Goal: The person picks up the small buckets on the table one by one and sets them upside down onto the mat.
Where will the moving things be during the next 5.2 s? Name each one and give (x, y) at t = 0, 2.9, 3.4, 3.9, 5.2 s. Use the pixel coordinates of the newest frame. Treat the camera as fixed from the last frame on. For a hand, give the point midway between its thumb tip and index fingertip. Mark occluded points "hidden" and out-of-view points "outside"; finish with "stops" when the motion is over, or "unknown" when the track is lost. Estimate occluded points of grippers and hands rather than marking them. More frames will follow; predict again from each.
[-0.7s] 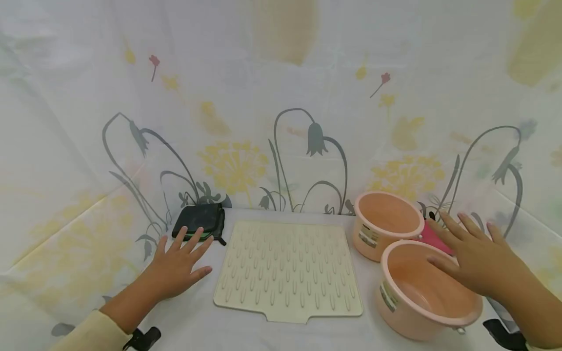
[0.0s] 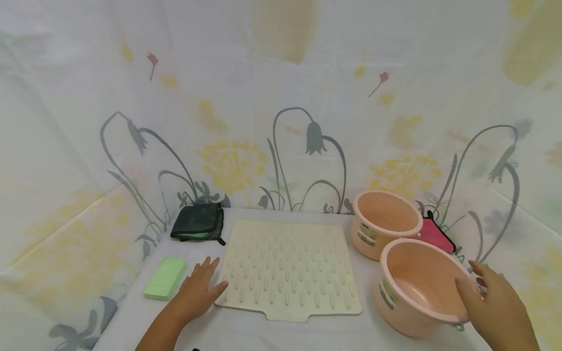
small pink plastic bucket: (423, 290) (403, 287) (387, 281) (367, 276) (319, 277)
right hand: (462, 264) (441, 292) (428, 288) (405, 282) (358, 284)

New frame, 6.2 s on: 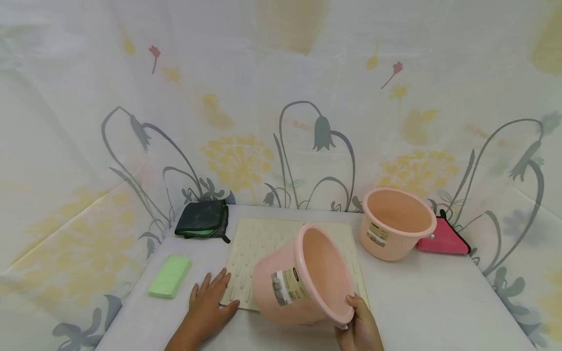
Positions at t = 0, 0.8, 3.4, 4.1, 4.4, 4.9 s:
small pink plastic bucket: hidden (287, 276) hidden hidden hidden (222, 255)
left hand: (239, 286) (246, 269) unknown

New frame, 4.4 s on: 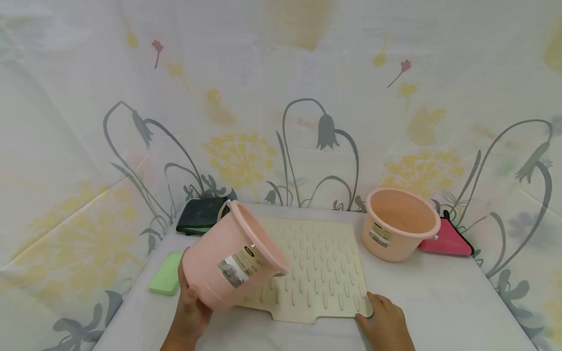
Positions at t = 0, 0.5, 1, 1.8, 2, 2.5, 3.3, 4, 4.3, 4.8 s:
small pink plastic bucket: hidden (223, 253) (221, 248) (220, 240) (225, 240) (239, 241) (248, 244) (254, 247) stops

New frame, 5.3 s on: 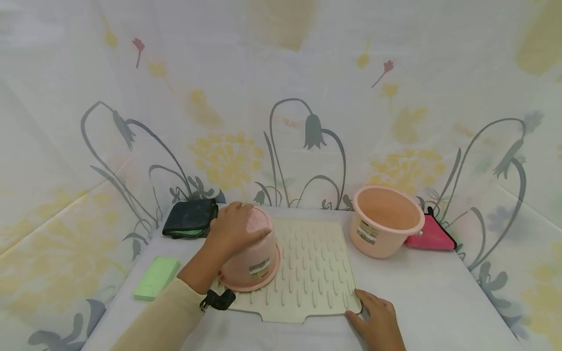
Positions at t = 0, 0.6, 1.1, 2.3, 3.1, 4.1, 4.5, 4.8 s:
left hand: (264, 217) (241, 219) (215, 254) (223, 291) stops
right hand: (350, 299) (351, 299) (350, 300) (351, 300) (352, 297) (410, 232) (409, 228) (408, 224)

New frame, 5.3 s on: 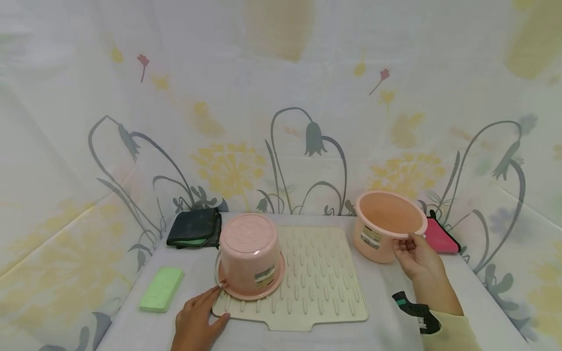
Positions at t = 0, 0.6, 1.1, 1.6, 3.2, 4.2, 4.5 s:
small pink plastic bucket: (389, 227) (390, 229) (389, 234) (381, 236) (344, 255) (320, 265) (310, 272)
right hand: (411, 229) (412, 231) (415, 236) (409, 241) (386, 263) (372, 281) (365, 285)

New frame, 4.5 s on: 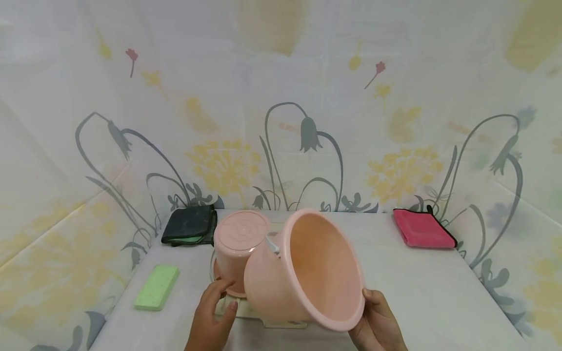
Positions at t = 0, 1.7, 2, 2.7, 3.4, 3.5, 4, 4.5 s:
small pink plastic bucket: (304, 270) (283, 289) hidden hidden (298, 245) (302, 244) (312, 245) (315, 252)
right hand: (359, 283) (344, 283) (355, 280) (350, 303) stops

